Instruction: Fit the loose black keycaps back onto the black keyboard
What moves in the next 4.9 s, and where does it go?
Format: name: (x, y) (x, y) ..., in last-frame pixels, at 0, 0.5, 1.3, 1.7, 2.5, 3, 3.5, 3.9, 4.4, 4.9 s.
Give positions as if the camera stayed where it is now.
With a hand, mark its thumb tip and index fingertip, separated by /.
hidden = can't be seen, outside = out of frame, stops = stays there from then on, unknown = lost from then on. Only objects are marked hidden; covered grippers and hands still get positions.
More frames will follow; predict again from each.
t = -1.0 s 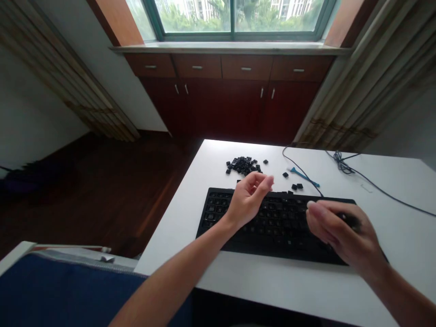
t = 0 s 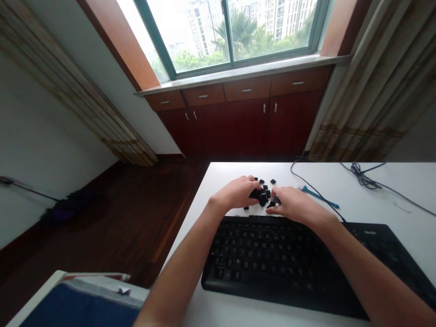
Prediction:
small black cleaning brush: (293, 193) (285, 193) (286, 196) (288, 194) (290, 192) (295, 189) (294, 193) (299, 194) (321, 194) (316, 197)
black keycap: hidden hidden hidden hidden (277, 178) (277, 177) (268, 182) (268, 199) (276, 208) (275, 208)
black keycap: (272, 204) (282, 201) hidden hidden (285, 200) (289, 196) (285, 198) (287, 202) (295, 191) (290, 196)
left hand: (257, 200)/(261, 191) (270, 201)/(271, 191) (273, 204)/(280, 202) (280, 202)/(280, 202) (277, 174)/(283, 175) (276, 175)/(281, 175) (273, 192)/(276, 183) (273, 205)/(275, 200) (276, 208)/(280, 208) (291, 200)/(295, 197)
right hand: (268, 211)/(272, 201) (285, 207)/(282, 200) (288, 206)/(284, 200) (285, 204)/(286, 199) (288, 202)/(290, 201) (292, 200)/(292, 198) (287, 201)/(293, 203) (288, 203)/(297, 207) (302, 190)/(299, 198) (294, 199)/(301, 205)

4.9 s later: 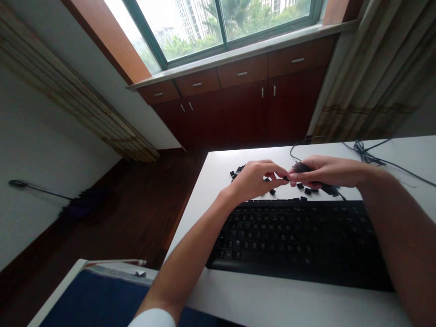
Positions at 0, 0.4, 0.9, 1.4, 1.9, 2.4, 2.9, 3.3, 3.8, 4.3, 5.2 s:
small black cleaning brush: (313, 177) (302, 166) (288, 161) (297, 153) (305, 198) (361, 310) (358, 296) (356, 295) (355, 310) (298, 289) (331, 278)
black keycap: (286, 178) (284, 170) (270, 165) (279, 159) (283, 195) (327, 273) (329, 269) (323, 270) (318, 276) (268, 258) (256, 249)
left hand: (287, 182)/(291, 178) (285, 169)/(276, 171) (268, 174)/(263, 175) (240, 256)/(241, 236) (244, 262)/(241, 239) (233, 258)/(222, 235) (231, 262)/(223, 243) (250, 278)/(249, 254) (248, 276)/(246, 253) (256, 279)/(253, 251) (252, 271)/(252, 249)
right hand: (290, 180)/(298, 187) (283, 180)/(286, 175) (272, 170)/(270, 164) (282, 164)/(278, 159) (285, 202)/(282, 193) (342, 292)/(334, 269) (340, 286)/(332, 259) (337, 286)/(327, 267) (337, 295)/(324, 274) (290, 274)/(272, 266) (292, 250)/(309, 280)

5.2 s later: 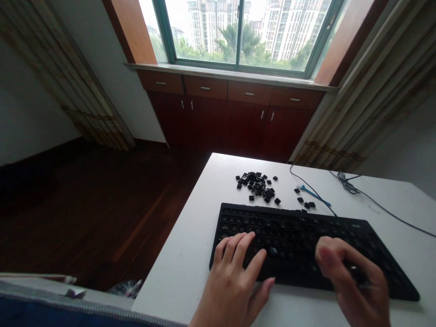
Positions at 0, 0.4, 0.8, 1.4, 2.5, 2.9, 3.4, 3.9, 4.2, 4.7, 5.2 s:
small black cleaning brush: (358, 272) (317, 263) (299, 282) (302, 280) (332, 239) (345, 243) (323, 292) (314, 290) (305, 283) (311, 294) (372, 259)
left hand: (267, 277)/(267, 253) (264, 266)/(264, 241) (263, 267)/(265, 250) (263, 268)/(265, 250) (261, 269)/(262, 244) (262, 270)/(264, 245) (259, 266)/(257, 241) (260, 270)/(266, 245) (264, 274)/(270, 252) (260, 270)/(261, 243) (261, 272)/(262, 245)
right hand: (318, 250)/(334, 278) (287, 250)/(289, 251) (286, 267)/(274, 258) (286, 266)/(274, 258) (296, 214)/(309, 254) (300, 217)/(315, 258) (310, 272)/(310, 272) (298, 270)/(296, 255) (287, 269)/(284, 246) (292, 274)/(291, 261) (384, 250)/(385, 253)

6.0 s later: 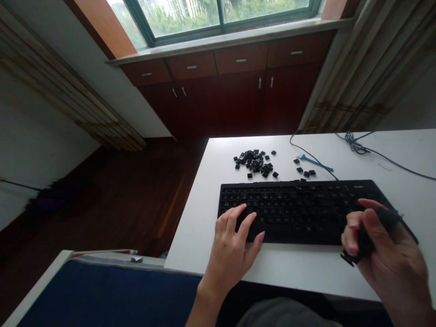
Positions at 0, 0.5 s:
small black cleaning brush: (369, 236) (336, 248)
right hand: (366, 215)/(361, 202) (320, 243)/(319, 237)

